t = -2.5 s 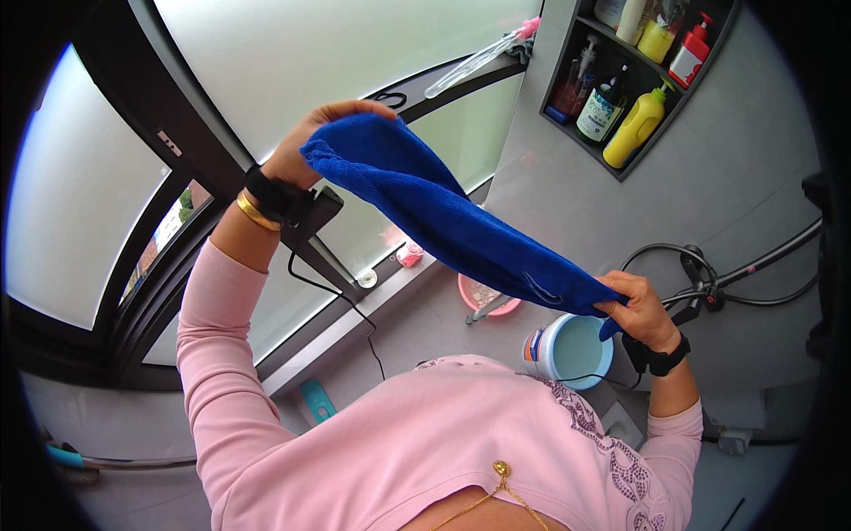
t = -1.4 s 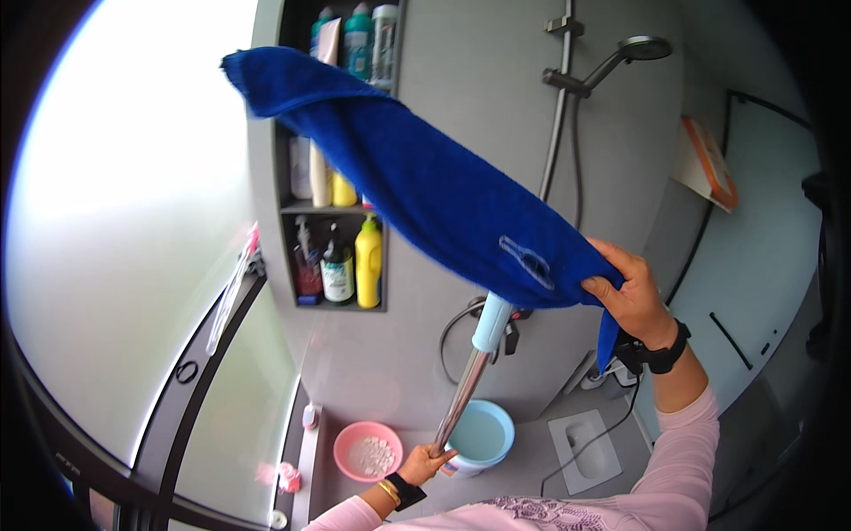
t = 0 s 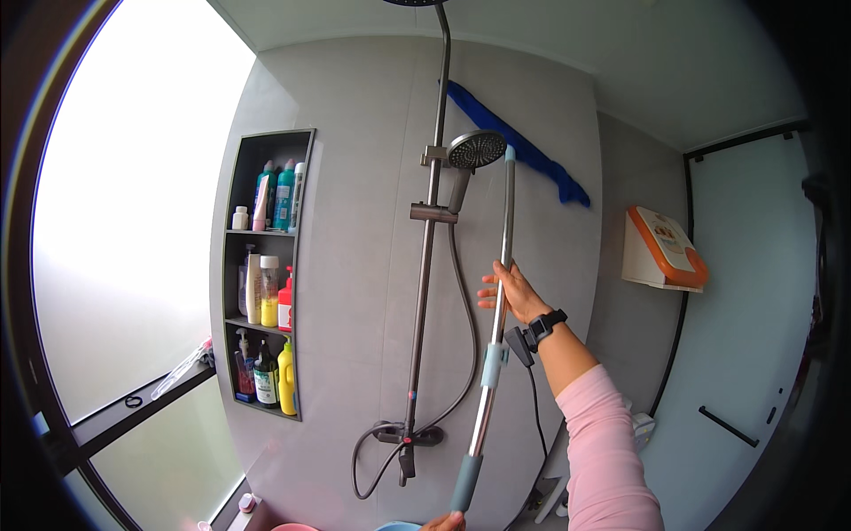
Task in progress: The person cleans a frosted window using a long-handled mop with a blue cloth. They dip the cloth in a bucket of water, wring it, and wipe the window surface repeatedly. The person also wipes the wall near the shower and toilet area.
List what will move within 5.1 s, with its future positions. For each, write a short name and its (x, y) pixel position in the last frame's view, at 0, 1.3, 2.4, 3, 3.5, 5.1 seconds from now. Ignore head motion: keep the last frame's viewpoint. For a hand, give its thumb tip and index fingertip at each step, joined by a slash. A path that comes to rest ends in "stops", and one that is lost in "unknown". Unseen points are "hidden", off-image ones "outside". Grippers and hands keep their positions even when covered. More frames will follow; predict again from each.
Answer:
long-handled metal mop: (497, 332) (505, 355) (474, 424) (435, 479) (429, 474) (336, 461)
blue cloth: (516, 143) (546, 195) (515, 273) (515, 358) (518, 335) (429, 346)
left hand: (459, 517)/(461, 528) outside outside unknown
right hand: (495, 267)/(495, 269) (482, 458)/(499, 419) outside/(430, 506) outside/(341, 530) outside outside/(226, 518)

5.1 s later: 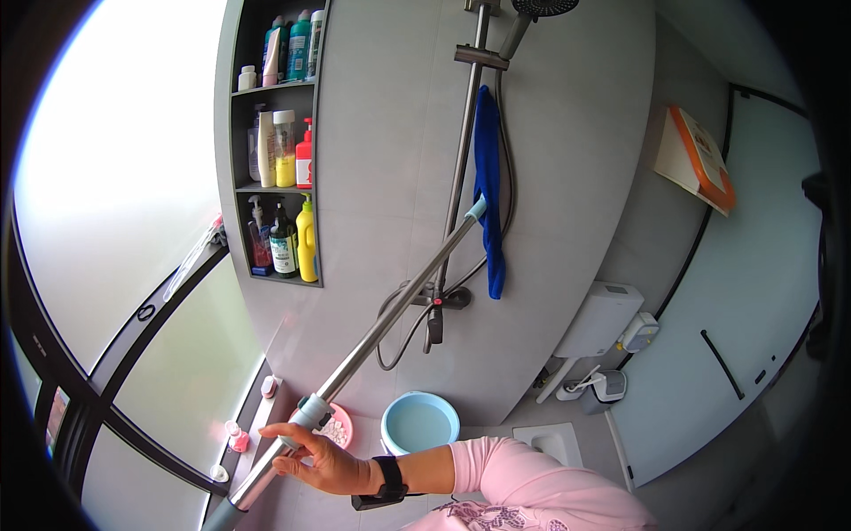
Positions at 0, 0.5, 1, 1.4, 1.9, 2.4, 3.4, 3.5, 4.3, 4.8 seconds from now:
long-handled metal mop: (379, 332) (326, 288) (369, 370) (442, 358) (446, 417) (567, 349) (612, 393) (612, 393) (633, 408) (595, 386)
blue cloth: (489, 192) (495, 178) (492, 217) (560, 187) (537, 275) (643, 218) (688, 328) (686, 326) (689, 333) (696, 312)
right hand: (278, 464)/(260, 429) (211, 420)/(196, 341) (271, 508)/(243, 466) (388, 433)/(375, 412) (399, 480)/(389, 465) (540, 416)/(537, 397) (609, 398)/(607, 396) (607, 401)/(606, 399) (729, 355)/(726, 351) (739, 355)/(738, 340)

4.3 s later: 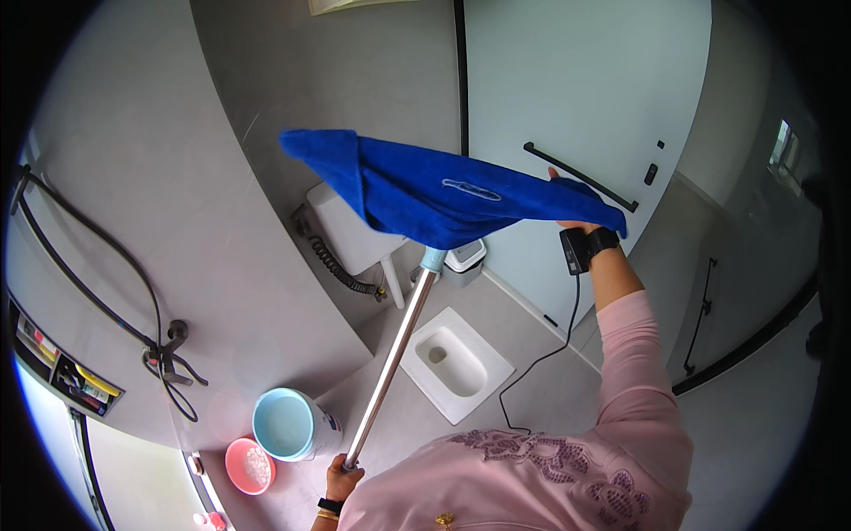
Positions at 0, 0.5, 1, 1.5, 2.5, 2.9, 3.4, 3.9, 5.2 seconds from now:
long-handled metal mop: (396, 352) (366, 319) (406, 287) (441, 315) (476, 355) (474, 383) (475, 391) (475, 422) (410, 297)
blue cloth: (445, 190) (425, 160) (442, 99) (483, 109) (518, 160) (536, 208) (535, 240) (548, 284) (439, 110)
left hand: (362, 469)/(354, 463) (358, 447)/(352, 442) (384, 418)/(376, 414) (404, 413)/(392, 406) (405, 435)/(397, 426) (387, 446)/(382, 438) (381, 443)/(378, 436) (372, 448)/(368, 442) (370, 390)/(354, 377)
right hand: (557, 180)/(549, 177) (551, 197)/(529, 174) (504, 194)/(498, 188) (382, 159)/(390, 147) (389, 34)/(382, 66) (424, 141)/(431, 171) (445, 193)/(451, 207) (476, 303)/(470, 302) (387, 308)/(382, 290)

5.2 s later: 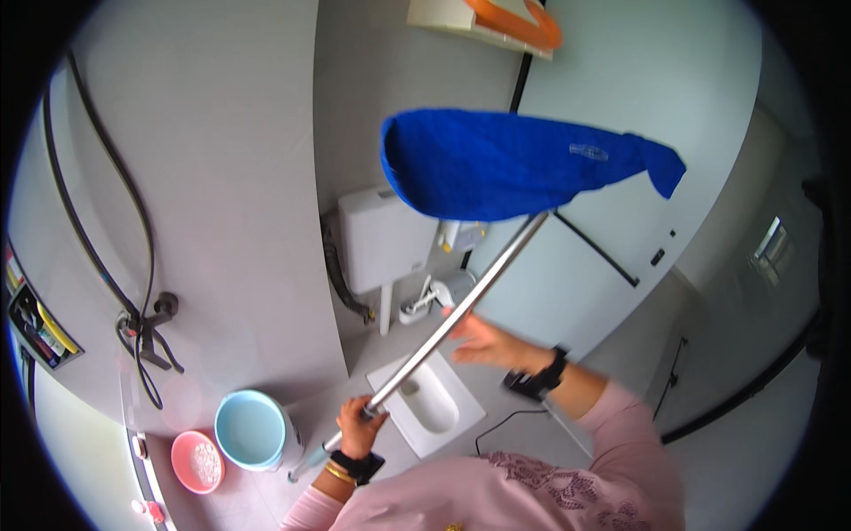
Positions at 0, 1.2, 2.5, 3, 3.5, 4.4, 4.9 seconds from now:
long-handled metal mop: (445, 329) (424, 281) (381, 75) (504, 5) (586, 15) (597, 85) (600, 59)
blue cloth: (519, 162) (418, 149) outside hidden outside outside outside
left hand: (387, 416)/(372, 399) (449, 470)/(438, 479) (439, 384)/(420, 378) (567, 309)/(527, 275) (624, 157)/(601, 139) (615, 230)/(602, 226) (624, 247)/(606, 242)
right hand: (457, 339)/(449, 320) (411, 241)/(412, 220) (340, 51)/(366, 17) outside outside (587, 75)/(571, 61) (570, 39)/(549, 24)

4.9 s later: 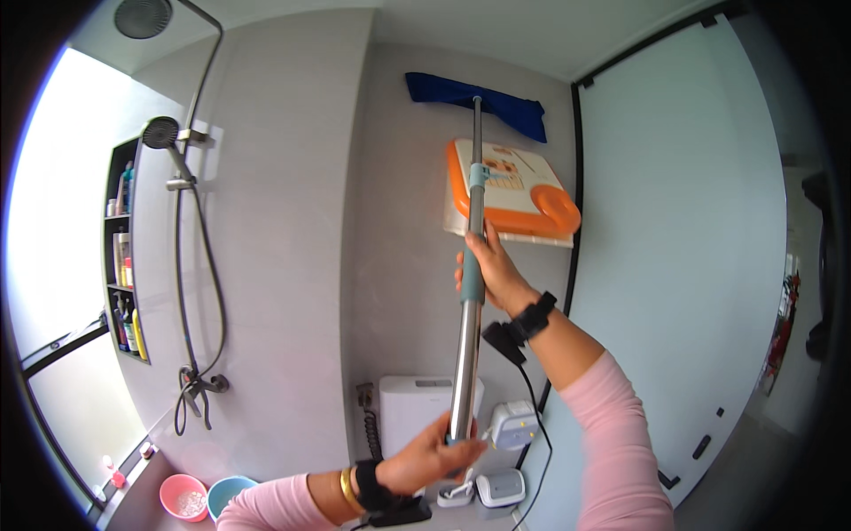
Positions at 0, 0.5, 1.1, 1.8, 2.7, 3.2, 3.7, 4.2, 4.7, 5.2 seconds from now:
long-handled metal mop: (475, 246) (379, 231) (288, 285) (382, 259) (342, 387) (375, 395) (346, 413) (415, 457) (486, 420) (545, 350)
blue cloth: (479, 100) (414, 82) (381, 110) (478, 118) (390, 231) (443, 253) (399, 262) (473, 320) (557, 309) (595, 242)
left hand: (485, 445)/(475, 438) (375, 447)/(362, 437) outside outside/(366, 515) outside outside outside outside outside (482, 530)/(461, 530)
right hand: (468, 232)/(475, 220) (373, 228)/(379, 217) (272, 373)/(269, 333) (371, 246)/(345, 256) (358, 488)/(328, 480) (353, 488)/(331, 472) (317, 507)/(303, 499) (370, 522)/(361, 514) (456, 465)/(445, 452) (536, 407)/(517, 393)

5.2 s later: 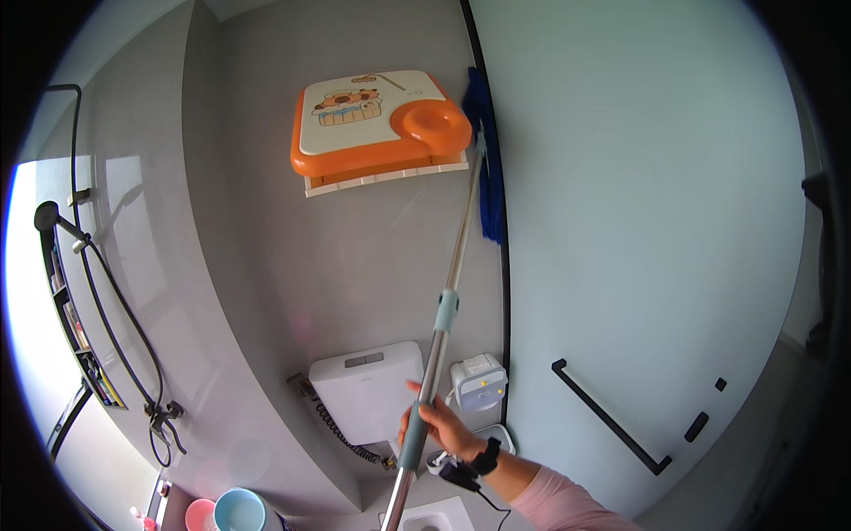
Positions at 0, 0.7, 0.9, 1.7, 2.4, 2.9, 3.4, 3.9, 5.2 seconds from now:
long-handled metal mop: (444, 319) (468, 284) (445, 344) (442, 457) (362, 465) (273, 479) (324, 478) (370, 472) (413, 480)
blue cloth: (488, 157) (489, 121) (485, 174) (482, 300) (414, 297) (285, 320) (316, 322) (392, 324) (442, 261)
left hand: outside (461, 515)/(441, 499) outside outside outside unknown
right hand: (425, 406)/(408, 385) (467, 368)/(450, 347) (434, 446)/(419, 424) (429, 450)/(430, 445) (334, 476)/(333, 465) (248, 501)/(240, 489) (292, 494)/(290, 485) (343, 486)/(339, 475) outside/(360, 522)

